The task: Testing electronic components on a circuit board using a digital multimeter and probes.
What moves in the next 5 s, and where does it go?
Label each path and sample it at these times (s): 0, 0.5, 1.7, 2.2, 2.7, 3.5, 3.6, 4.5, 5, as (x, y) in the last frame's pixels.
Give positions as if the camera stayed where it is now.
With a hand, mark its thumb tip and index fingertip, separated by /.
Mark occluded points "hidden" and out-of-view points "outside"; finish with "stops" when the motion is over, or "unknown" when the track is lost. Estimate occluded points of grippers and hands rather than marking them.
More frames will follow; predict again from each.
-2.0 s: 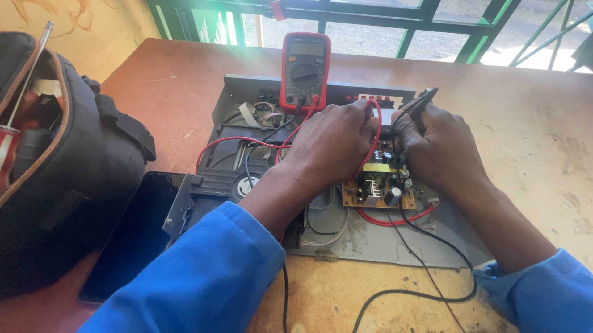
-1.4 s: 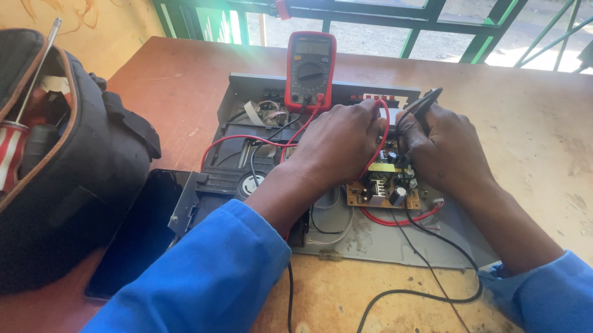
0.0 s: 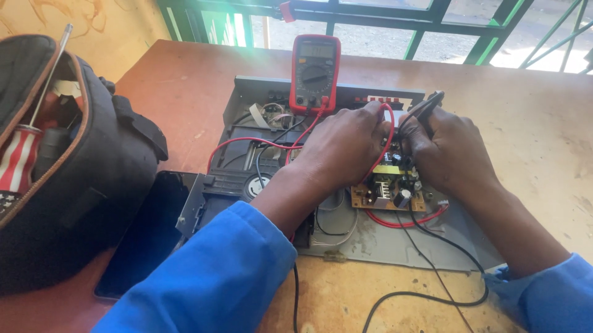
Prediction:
left hand: (383, 121)/(375, 131) (384, 122)/(376, 131) (385, 124)/(375, 133) (383, 123)/(374, 132) (383, 124)/(375, 133) (386, 118)/(374, 135) (384, 116)/(376, 133) (377, 112)/(374, 131) (381, 109)/(377, 131)
right hand: (411, 121)/(411, 137) (410, 121)/(412, 138) (409, 122)/(410, 138) (409, 122)/(412, 139) (410, 123)/(412, 140) (409, 120)/(408, 127) (408, 120)/(410, 124) (415, 109)/(408, 135) (423, 113)/(411, 133)

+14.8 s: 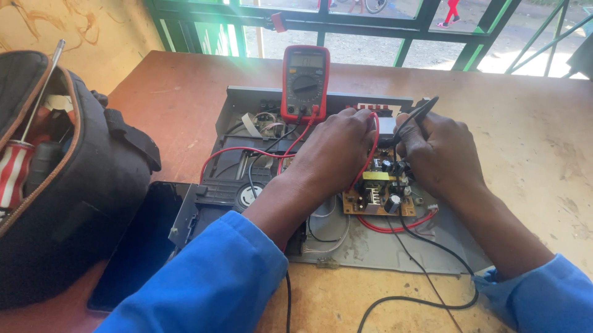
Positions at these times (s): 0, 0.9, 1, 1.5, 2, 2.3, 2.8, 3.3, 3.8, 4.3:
left hand: (373, 127)/(369, 124) (375, 128)/(370, 131) (374, 127)/(370, 131) (372, 128)/(371, 131) (370, 127)/(369, 132) (371, 126)/(363, 141) (371, 128)/(363, 141) (369, 126)/(366, 132) stops

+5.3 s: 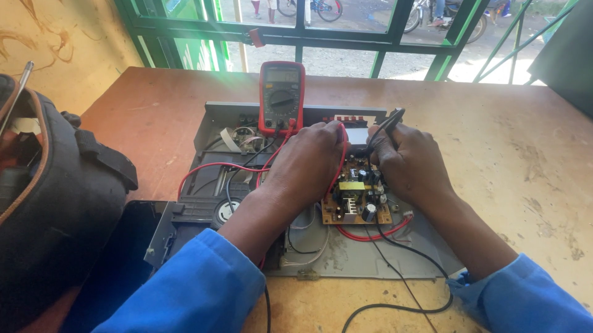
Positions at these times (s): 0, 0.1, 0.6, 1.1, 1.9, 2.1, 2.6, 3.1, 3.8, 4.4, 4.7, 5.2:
black multimeter probe: (385, 129) (385, 129) (384, 128) (385, 129) (388, 128) (397, 123) (398, 124) (397, 125) (399, 124) (399, 124) (398, 124) (387, 129)
left hand: (342, 140)/(339, 139) (343, 139)/(338, 138) (342, 139)/(340, 134) (342, 139)/(339, 134) (345, 137)/(340, 136) (344, 131)/(343, 131) (343, 132)/(341, 132) (343, 132)/(343, 134) (338, 129)/(342, 123) (340, 130)/(340, 123) (345, 131)/(344, 128) (345, 139)/(341, 137)
right hand: (376, 125)/(373, 151) (375, 126)/(372, 151) (377, 127)/(372, 152) (376, 126)/(372, 152) (377, 122)/(372, 151) (386, 116)/(374, 144) (389, 115)/(375, 140) (385, 116)/(373, 140) (388, 115)/(375, 136) (388, 112)/(375, 135) (385, 113)/(374, 138) (376, 124)/(371, 152)

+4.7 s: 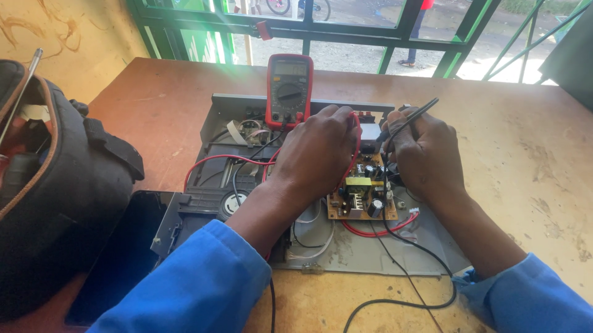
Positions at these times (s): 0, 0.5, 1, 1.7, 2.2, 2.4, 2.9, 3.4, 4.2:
red multimeter probe: (356, 117) (355, 123) (354, 122) (352, 120) (353, 121) (353, 120) (353, 121) (347, 123) (313, 85)
black multimeter probe: (409, 119) (398, 125) (400, 125) (397, 125) (399, 125) (399, 125) (398, 125) (411, 115) (399, 157)
left hand: (354, 126)/(353, 123) (354, 134)/(350, 132) (358, 136)/(350, 137) (354, 136)/(350, 135) (355, 134)/(350, 137) (354, 132)/(349, 135) (354, 136)/(349, 138) (353, 132)/(346, 143) (322, 82)/(329, 95)
right hand: (395, 109)/(382, 134) (386, 120)/(379, 148) (384, 121)/(381, 147) (384, 124)/(382, 148) (385, 121)/(382, 146) (384, 121)/(383, 147) (384, 121)/(382, 148) (390, 111)/(382, 144) (428, 87)/(412, 92)

